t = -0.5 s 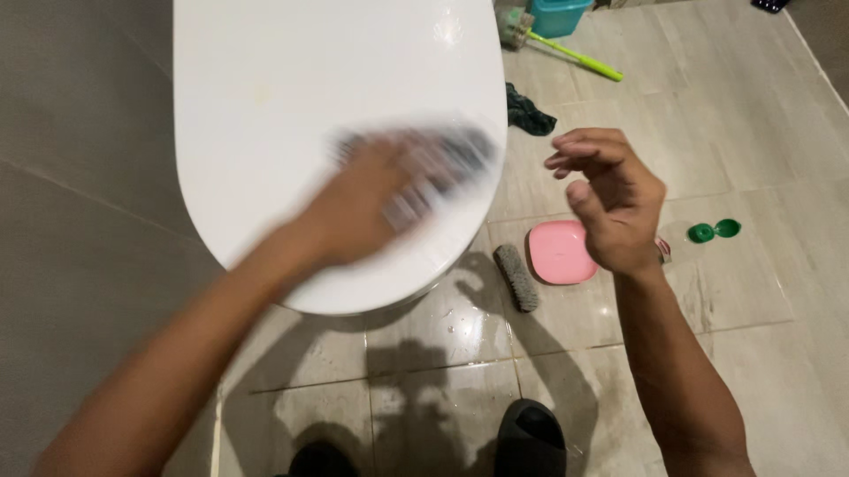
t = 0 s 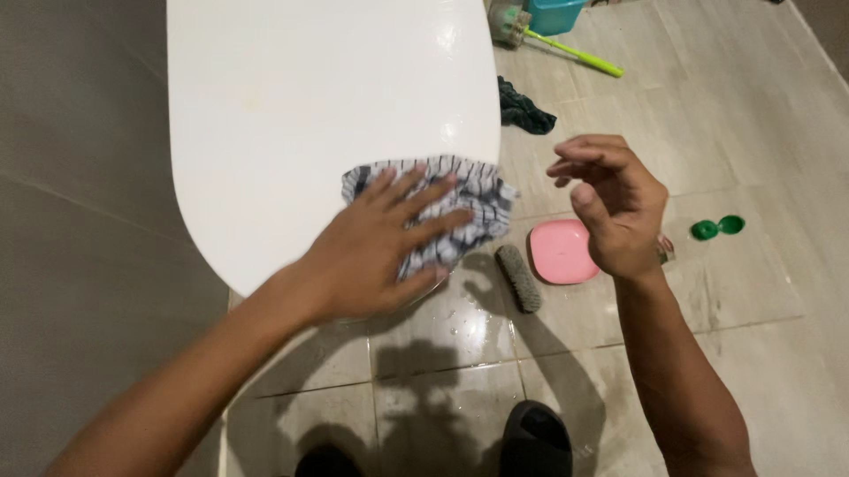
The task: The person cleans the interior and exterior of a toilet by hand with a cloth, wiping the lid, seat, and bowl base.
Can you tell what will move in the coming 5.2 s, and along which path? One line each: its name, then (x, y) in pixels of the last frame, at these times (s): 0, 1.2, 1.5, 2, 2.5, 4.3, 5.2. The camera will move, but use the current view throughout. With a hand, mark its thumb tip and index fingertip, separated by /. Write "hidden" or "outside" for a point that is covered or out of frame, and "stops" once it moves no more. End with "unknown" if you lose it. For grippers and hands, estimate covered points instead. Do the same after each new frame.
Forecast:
black and white checked cloth: (435, 209) (390, 205) (379, 203) (226, 46) (314, 242) hidden (226, 140)
right hand: (575, 184)/(571, 150) (579, 198)/(575, 168) (560, 199)/(554, 171) (535, 199)/(531, 174) (532, 196)/(535, 173) (597, 197)/(596, 190) (557, 196)/(560, 189)

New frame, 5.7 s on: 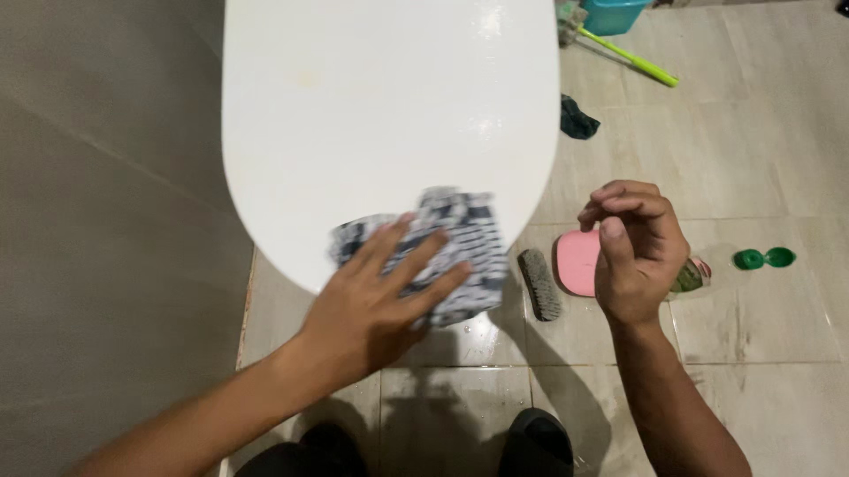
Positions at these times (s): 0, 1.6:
black and white checked cloth: (431, 254) outside
left hand: (431, 332)/(465, 270) outside
right hand: (607, 222)/(609, 213) (633, 237)/(636, 225)

